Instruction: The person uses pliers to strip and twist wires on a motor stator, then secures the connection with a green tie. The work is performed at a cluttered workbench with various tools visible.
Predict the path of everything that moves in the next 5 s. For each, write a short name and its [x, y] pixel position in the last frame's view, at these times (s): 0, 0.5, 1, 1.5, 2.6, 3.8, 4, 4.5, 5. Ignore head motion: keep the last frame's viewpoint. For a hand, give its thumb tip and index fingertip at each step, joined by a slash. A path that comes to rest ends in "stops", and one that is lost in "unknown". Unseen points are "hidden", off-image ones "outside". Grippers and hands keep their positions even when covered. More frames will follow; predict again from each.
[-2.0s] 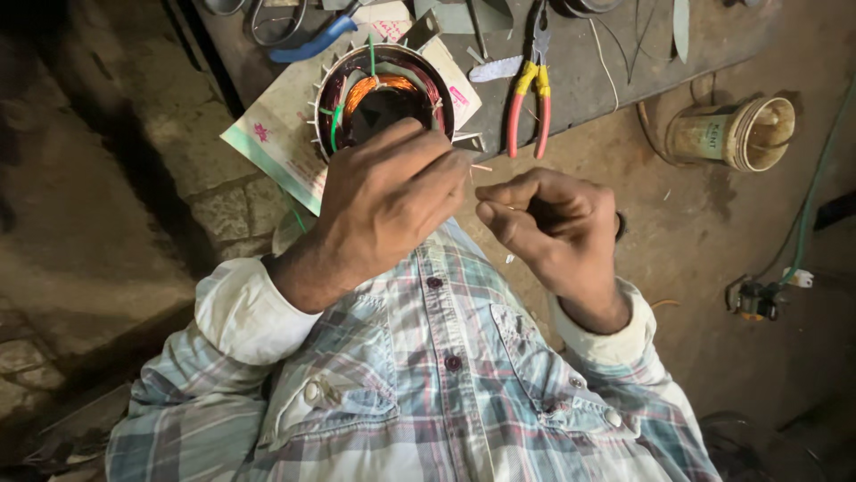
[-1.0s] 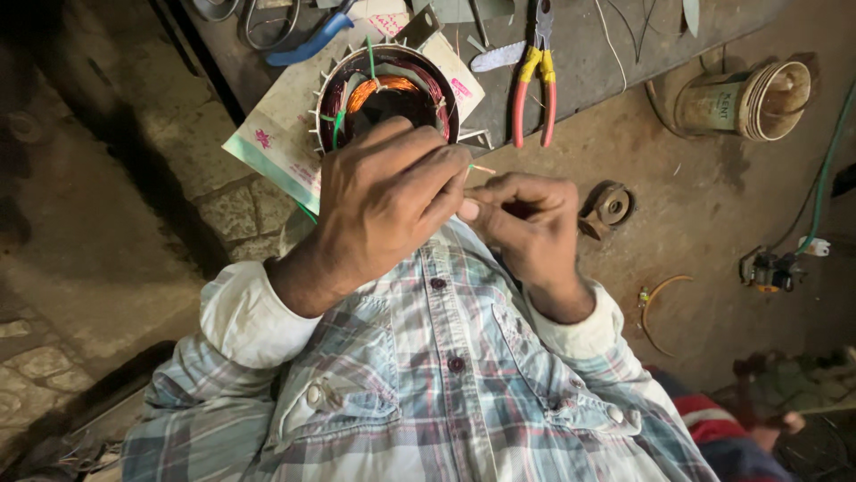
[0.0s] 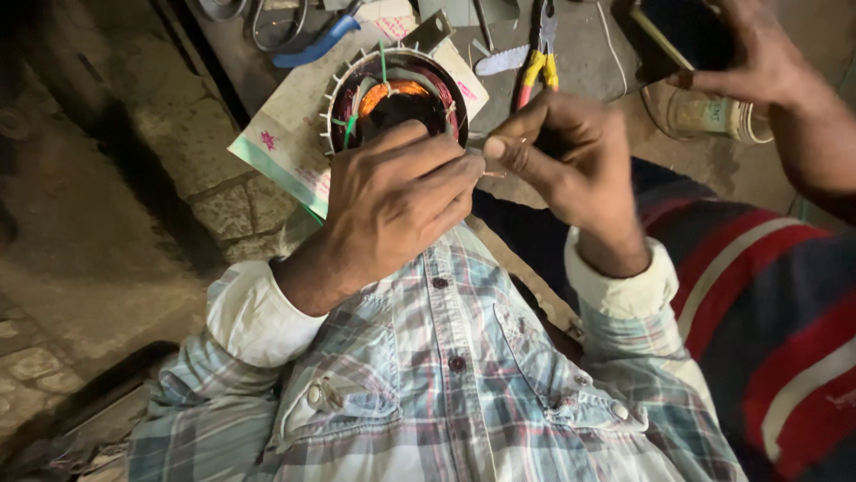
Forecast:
green insulated lead wire: [484, 174] [483, 175] [482, 178] [477, 176] [475, 170] [472, 165] [470, 163] [467, 168] [472, 172]
thin copper wire: [487, 145] [504, 177] [493, 166] [491, 189] [482, 163] [483, 166] [504, 170] [524, 174] [519, 175]
left hand: [470, 182]/[475, 158] [470, 180]/[472, 158] [468, 182]/[470, 163] [467, 176]/[468, 162] [470, 174]/[463, 157] [459, 177]/[462, 144] [456, 171]/[455, 146] [456, 172]/[458, 148] [455, 183]/[458, 150]
right hand: [497, 142]/[509, 146] [509, 172]/[520, 174] [507, 162]/[517, 158] [470, 185]/[487, 191] [485, 161]/[486, 147] [496, 164]/[490, 152] [503, 195]/[522, 180] [469, 225]/[477, 178] [469, 233]/[468, 186]

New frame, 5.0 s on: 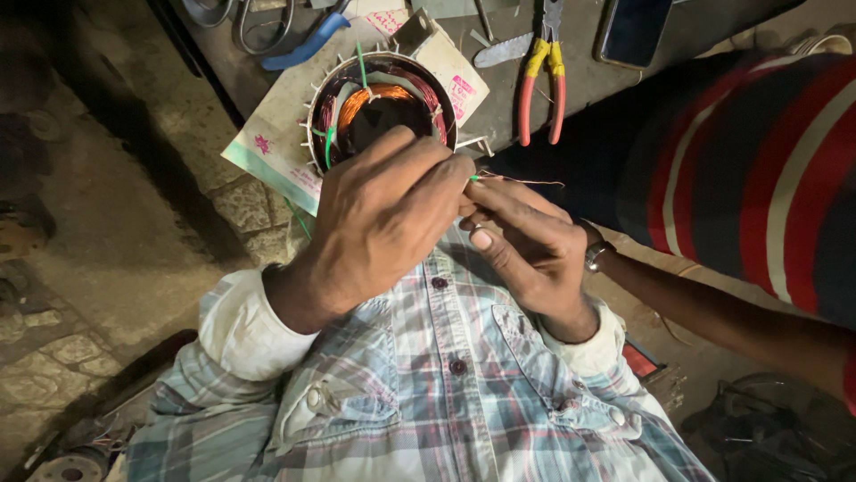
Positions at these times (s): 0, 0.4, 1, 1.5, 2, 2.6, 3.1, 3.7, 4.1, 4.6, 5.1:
thin copper wire: [524, 181] [525, 187] [526, 179] [530, 173] [542, 197] [489, 188] [472, 206] [489, 161] [482, 193] [491, 203] [513, 172]
left hand: [458, 189]/[459, 157] [461, 191]/[460, 161] [459, 196]/[460, 161] [455, 197]/[459, 161] [452, 186]/[454, 163] [460, 183]/[456, 168] [458, 183]/[456, 159] [460, 187]/[467, 157] [461, 189]/[455, 174] [456, 185]/[463, 156] [462, 188]/[459, 174]
right hand: [475, 237]/[473, 189] [477, 252]/[484, 190] [474, 259]/[478, 191] [484, 250]/[480, 191] [507, 227]/[508, 199] [478, 202]/[487, 185] [470, 229]/[480, 214] [497, 162]/[513, 151] [465, 203]/[468, 196] [496, 202]/[506, 204] [493, 174]/[502, 167]

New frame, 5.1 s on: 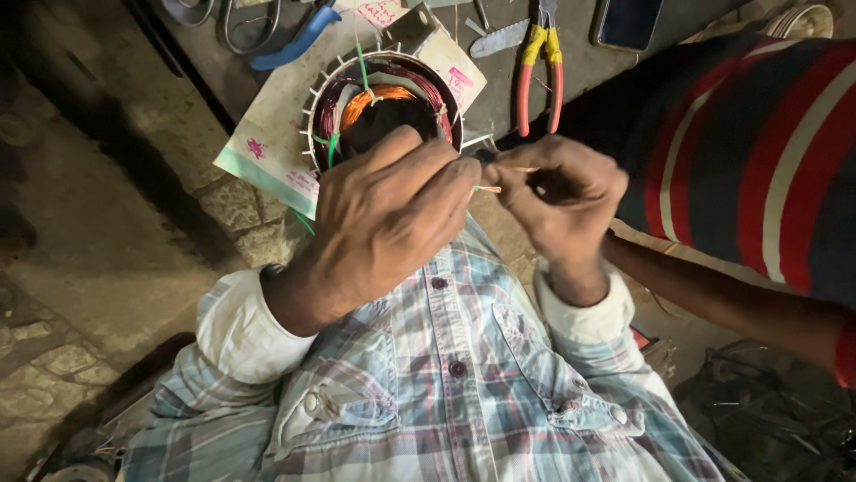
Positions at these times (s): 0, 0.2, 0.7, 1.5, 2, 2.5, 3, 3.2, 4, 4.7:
thin copper wire: [514, 169] [483, 191] [494, 200] [502, 188] [496, 182] [495, 184] [486, 200] [484, 172] [488, 198] [471, 213]
left hand: [465, 188]/[461, 174] [468, 186]/[456, 175] [461, 181]/[465, 156] [464, 183]/[458, 169] [464, 184]/[460, 170] [466, 182]/[462, 171] [456, 184]/[459, 166] [463, 183]/[463, 164] [456, 185]/[460, 165] [455, 191]/[457, 170]
right hand: [494, 170]/[503, 163] [463, 203]/[471, 196] [505, 211]/[511, 217] [509, 191]/[526, 189] [516, 178]/[531, 178] [472, 180]/[485, 183] [497, 219]/[506, 226] [514, 158]/[520, 167] [503, 205]/[508, 213] [478, 243]/[483, 237]

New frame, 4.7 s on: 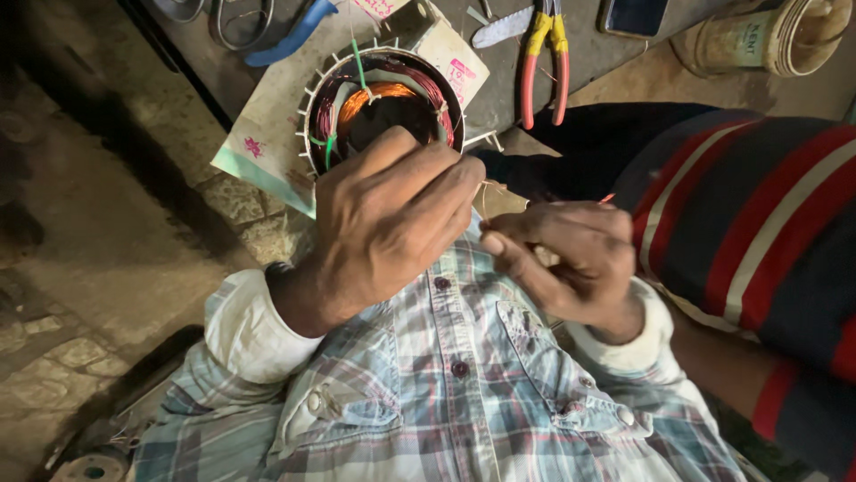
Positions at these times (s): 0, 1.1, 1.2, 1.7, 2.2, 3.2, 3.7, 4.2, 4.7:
green insulated lead wire: [484, 182] [491, 184] [492, 185] [490, 186] [495, 190] [489, 188] [485, 181] [485, 187] [456, 163]
thin copper wire: [483, 206] [509, 189] [506, 176] [483, 214] [503, 175] [507, 194] [582, 203] [497, 191] [473, 157]
left hand: [467, 184]/[470, 163] [474, 184]/[480, 158] [472, 188]/[479, 160] [474, 191]/[474, 167] [479, 191]/[486, 163] [475, 192]/[476, 174] [471, 183]/[468, 165] [474, 196]/[471, 168] [436, 163]/[438, 138]
right hand: [490, 237]/[495, 232] [531, 206]/[524, 191] [540, 177]/[533, 162] [482, 240]/[479, 234] [529, 165]/[527, 160] [506, 176]/[509, 177] [561, 202]/[586, 168] [499, 195]/[516, 189] [476, 167]/[481, 154]

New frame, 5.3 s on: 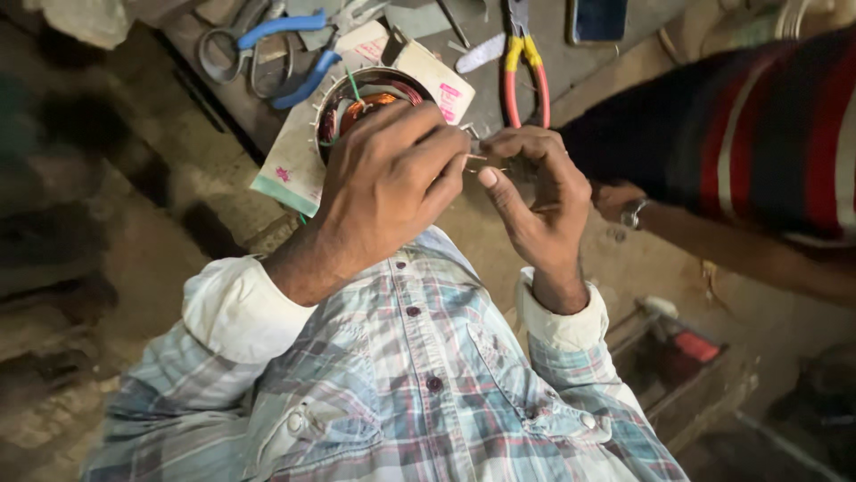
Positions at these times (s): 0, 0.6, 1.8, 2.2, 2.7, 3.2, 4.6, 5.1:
green insulated lead wire: [468, 155] [479, 177] hidden [476, 184] [476, 183] [474, 188] [477, 191] [485, 184]
thin copper wire: [479, 165] [481, 199] [493, 172] [483, 195] [488, 174] [476, 212] [473, 216] [492, 200]
left hand: [460, 160]/[457, 144] [472, 179]/[465, 166] [468, 183]/[474, 160] [473, 184]/[471, 166] [464, 184]/[474, 166] [467, 190]/[469, 173] [468, 190]/[470, 176] [477, 185]/[481, 171]
right hand: [480, 174]/[497, 155] [490, 216]/[502, 209] [511, 183]/[518, 188] [461, 213]/[464, 206] [503, 165]/[519, 170] [479, 240]/[487, 243] [473, 249]/[483, 252] [501, 226]/[513, 225]

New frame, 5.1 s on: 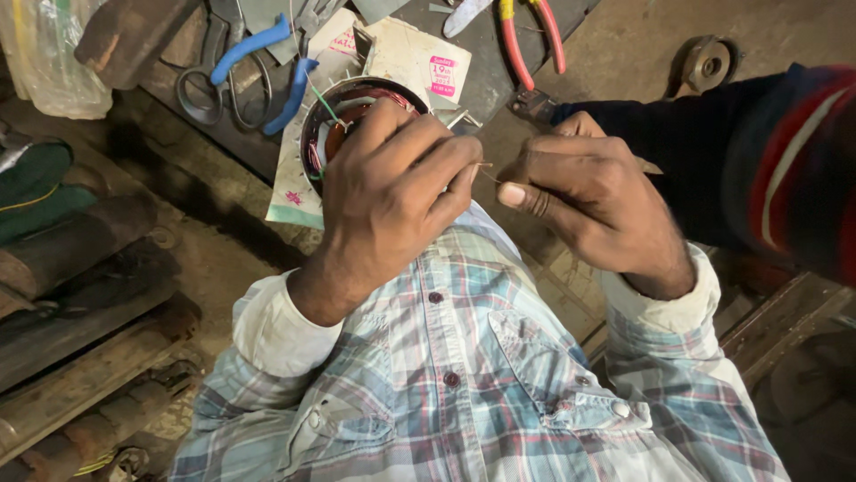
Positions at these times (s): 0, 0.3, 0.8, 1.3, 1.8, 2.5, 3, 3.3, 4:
thin copper wire: [490, 175] [493, 166] [481, 189] [488, 168] [489, 164] [489, 184] [483, 175] [475, 191] [465, 189]
right hand: [502, 201]/[516, 195] [508, 164]/[537, 167] [484, 220]/[503, 220] [483, 160]/[483, 169] [520, 181]/[513, 176] [506, 216]/[506, 207] [472, 171]/[477, 177] [488, 231]/[485, 226] [469, 217]/[478, 220]

